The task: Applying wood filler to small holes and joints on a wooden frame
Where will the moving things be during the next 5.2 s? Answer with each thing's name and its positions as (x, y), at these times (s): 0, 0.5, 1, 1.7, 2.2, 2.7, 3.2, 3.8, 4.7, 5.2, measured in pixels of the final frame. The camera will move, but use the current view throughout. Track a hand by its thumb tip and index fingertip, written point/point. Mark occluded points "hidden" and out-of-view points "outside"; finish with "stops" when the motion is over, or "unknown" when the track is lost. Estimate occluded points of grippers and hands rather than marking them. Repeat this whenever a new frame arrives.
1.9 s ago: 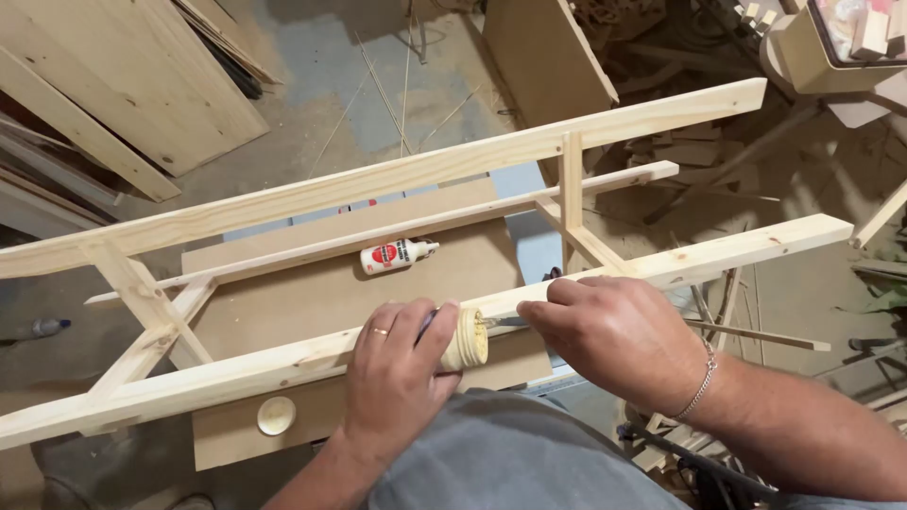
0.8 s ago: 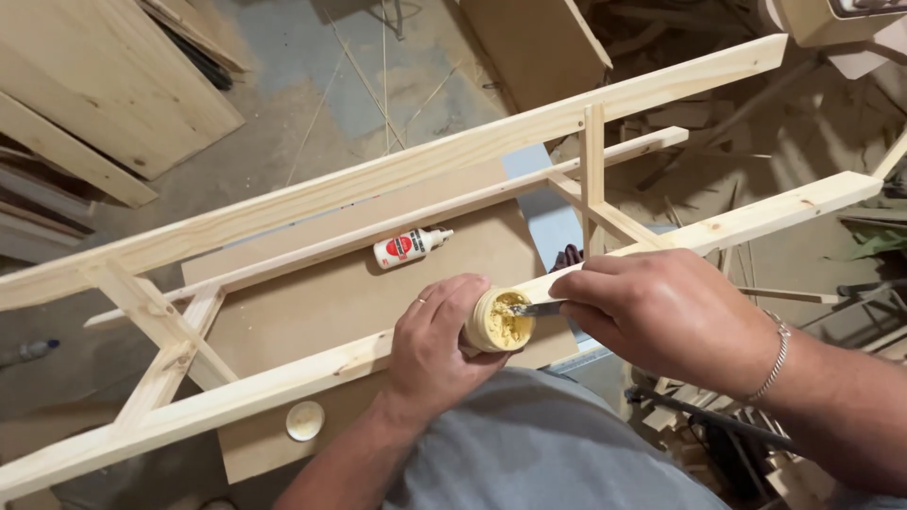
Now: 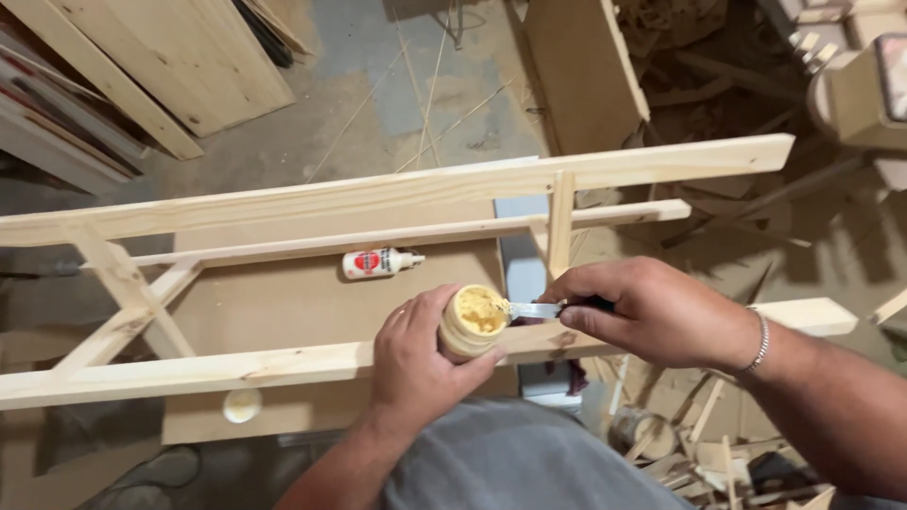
jar of yellow wood filler: (472, 320) (482, 306) (476, 310) (483, 315) (446, 317) (431, 329) (452, 335) (454, 331) (454, 320) (465, 321)
small knife with teal handle: (550, 309) (524, 279) (533, 284) (531, 296) (512, 297) (495, 315) (480, 323) (491, 307) (516, 299) (504, 287)
left hand: (498, 351)/(457, 289) (512, 340)/(466, 274) (501, 335)/(456, 279) (490, 332)/(464, 280) (455, 358)/(447, 290) (444, 377)/(434, 294) (467, 377)/(456, 299) (468, 373)/(457, 295) (474, 357)/(452, 286) (487, 351)/(450, 289)
right hand: (563, 318)/(544, 304) (560, 289)/(524, 272) (581, 288)/(540, 277) (568, 302)/(533, 284) (538, 312)/(519, 283) (518, 324)/(511, 304) (500, 323)/(496, 308) (513, 312)/(499, 294) (533, 308)/(524, 292) (523, 293)/(526, 283)

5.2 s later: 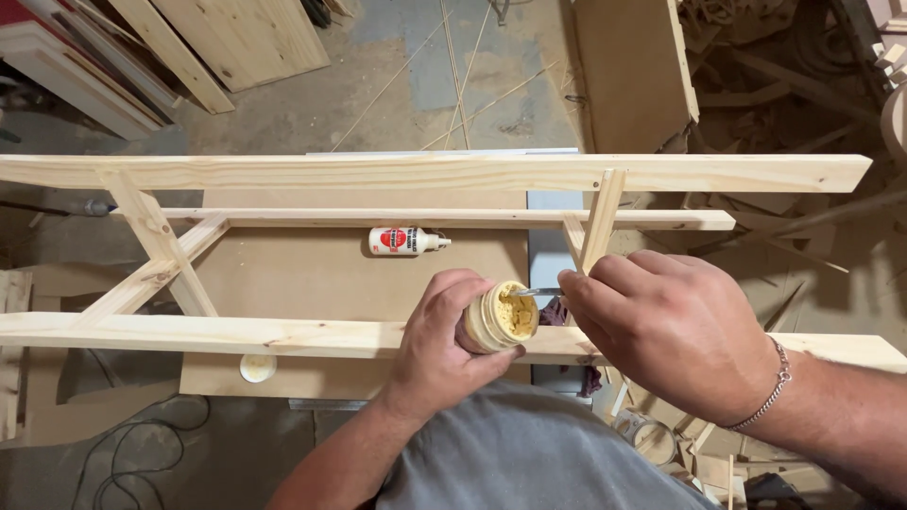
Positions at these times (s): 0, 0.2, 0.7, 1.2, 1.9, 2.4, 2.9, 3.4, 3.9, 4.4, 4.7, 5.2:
small knife with teal handle: (550, 290) (551, 291) (621, 219) (668, 172) (670, 180) (649, 184) (638, 180) (646, 184) (632, 178) (627, 182) (622, 186) (614, 185)
left hand: (517, 351)/(488, 284) (518, 353)/(489, 282) (525, 356)/(493, 286) (529, 364)/(497, 289) stops
right hand: (570, 300)/(574, 289) (574, 297)/(574, 283) (683, 249)/(692, 265) (686, 165)/(705, 165) (706, 202)/(671, 180) (684, 217)/(654, 189) (676, 207)/(645, 180) (695, 204)/(656, 186) (673, 203)/(638, 178) (665, 210)/(633, 186) (661, 222)/(628, 189) (662, 215)/(623, 190)

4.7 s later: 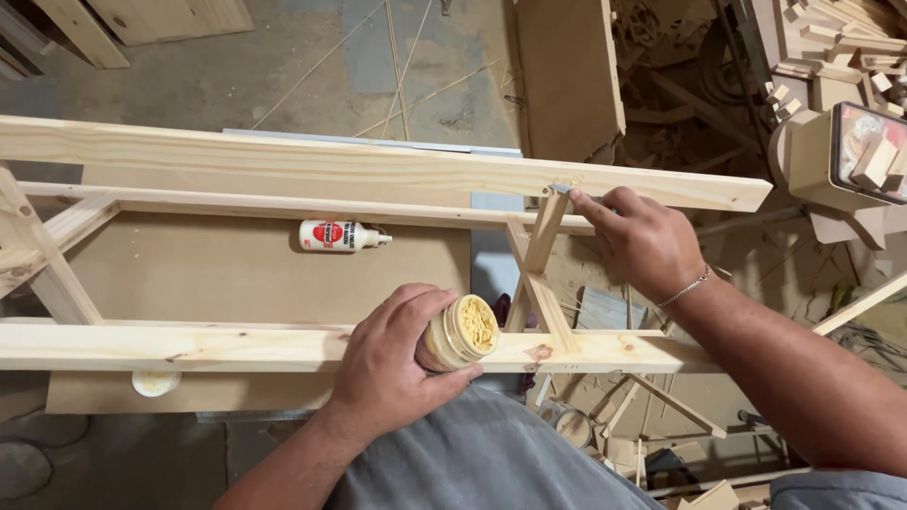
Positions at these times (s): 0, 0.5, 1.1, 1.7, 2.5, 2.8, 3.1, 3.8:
small knife with teal handle: (567, 191) (559, 190) (573, 201) (566, 221) (585, 232) (579, 198) (570, 211) (582, 215)
right hand: (600, 229)/(573, 195) (601, 222)/(568, 196) (608, 232)/(579, 205) (578, 240)/(568, 220) (581, 227)/(570, 235) (596, 221)/(582, 199) (592, 217)/(581, 209) (594, 221)/(613, 251)

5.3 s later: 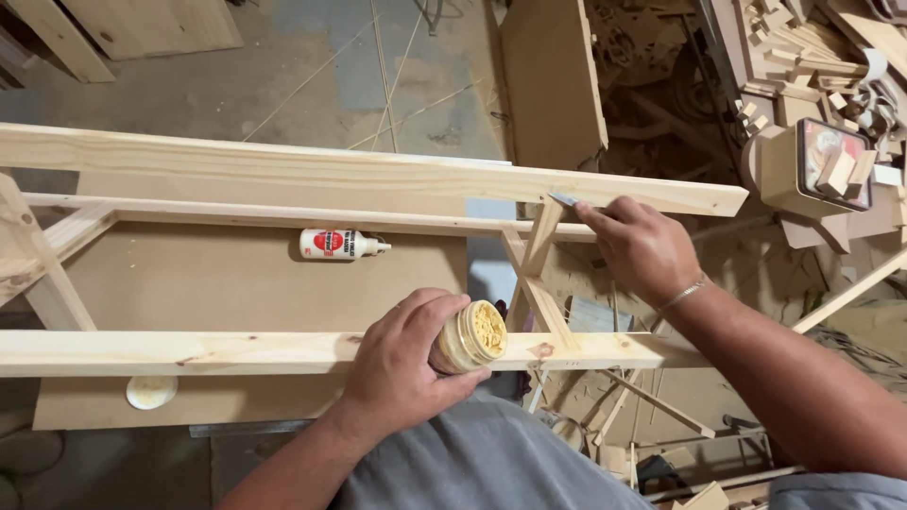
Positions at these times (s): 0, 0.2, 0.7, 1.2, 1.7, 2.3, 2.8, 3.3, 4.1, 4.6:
small knife with teal handle: (570, 203) (572, 200) (566, 203) (563, 212) (582, 193) (561, 212) (573, 212) (562, 205) (591, 205) (632, 343)
right hand: (601, 229)/(578, 206) (611, 231)/(579, 204) (599, 238)/(574, 207) (598, 233)/(570, 215) (611, 218)/(588, 197) (598, 242)/(565, 212) (605, 236)/(581, 215) (607, 236)/(568, 206) (620, 222)/(598, 206) (645, 363)/(615, 348)

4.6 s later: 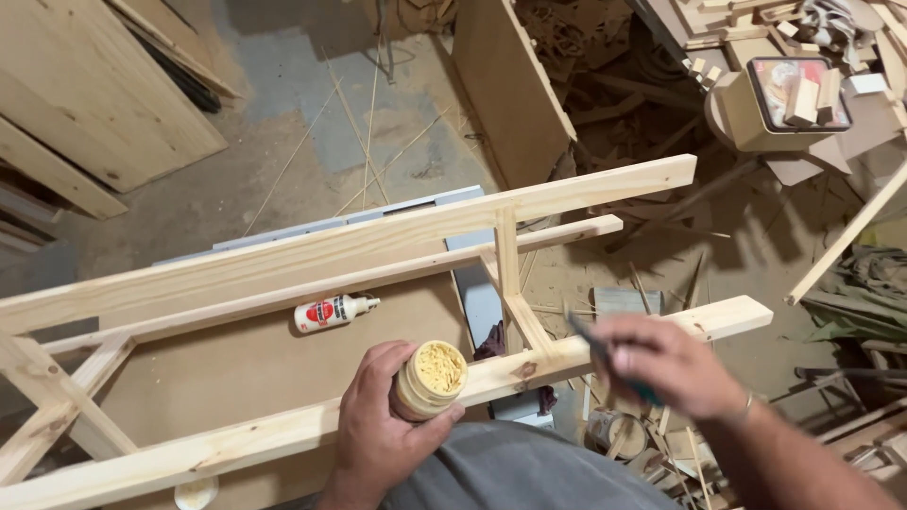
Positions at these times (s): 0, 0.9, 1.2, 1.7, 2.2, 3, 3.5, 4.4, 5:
jar of yellow wood filler: (429, 380) (371, 393) (377, 402) stops
small knife with teal handle: (598, 344) (462, 293) (501, 244) (500, 244) (494, 229) (489, 245) (498, 232) (494, 230) (508, 445)
left hand: (458, 409)/(411, 349) (392, 436)/(364, 355) (392, 445)/(377, 363) (393, 453)/(384, 368) (393, 452)/(381, 368) (394, 453)/(385, 370) (389, 451)/(377, 369) (391, 448)/(378, 366) (395, 445)/(374, 365)
right hand: (614, 361)/(585, 352) (454, 313)/(469, 277) (488, 262)/(509, 236) (488, 263)/(507, 236) (486, 253)/(497, 224) (479, 268)/(493, 238) (488, 254)/(504, 225) (483, 252)/(498, 222) (526, 473)/(497, 440)

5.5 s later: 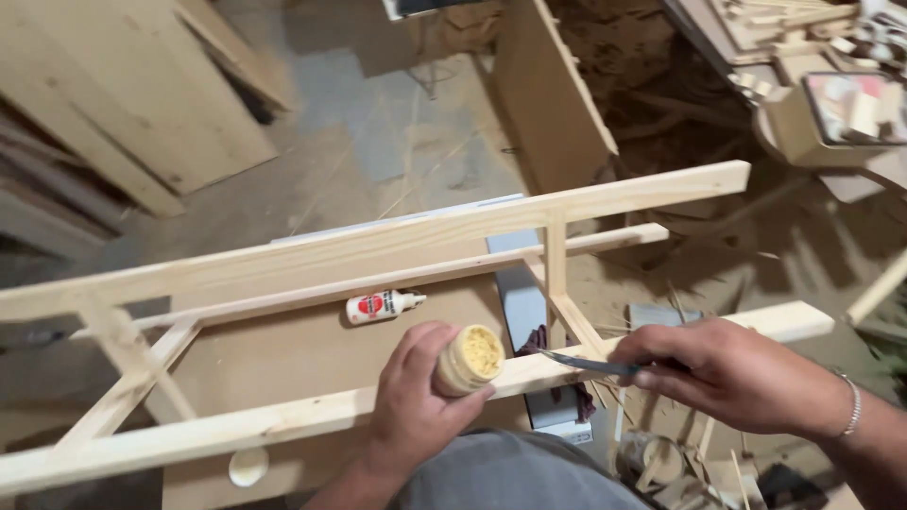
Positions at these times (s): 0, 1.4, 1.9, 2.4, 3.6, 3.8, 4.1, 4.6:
jar of yellow wood filler: (469, 360) (506, 347) stops
small knife with teal handle: (602, 367) (607, 307) (598, 215) (603, 219) (590, 222) (591, 228) (585, 213) (575, 215)
left hand: (492, 388)/(453, 331) (528, 376)/(490, 318) stops
right hand: (637, 382)/(615, 371) (632, 325)/(597, 304) (643, 235)/(611, 217) (630, 261)/(614, 223) (632, 251)/(600, 229) (630, 260)/(600, 232) (619, 247)/(597, 218) (618, 248)/(586, 220)

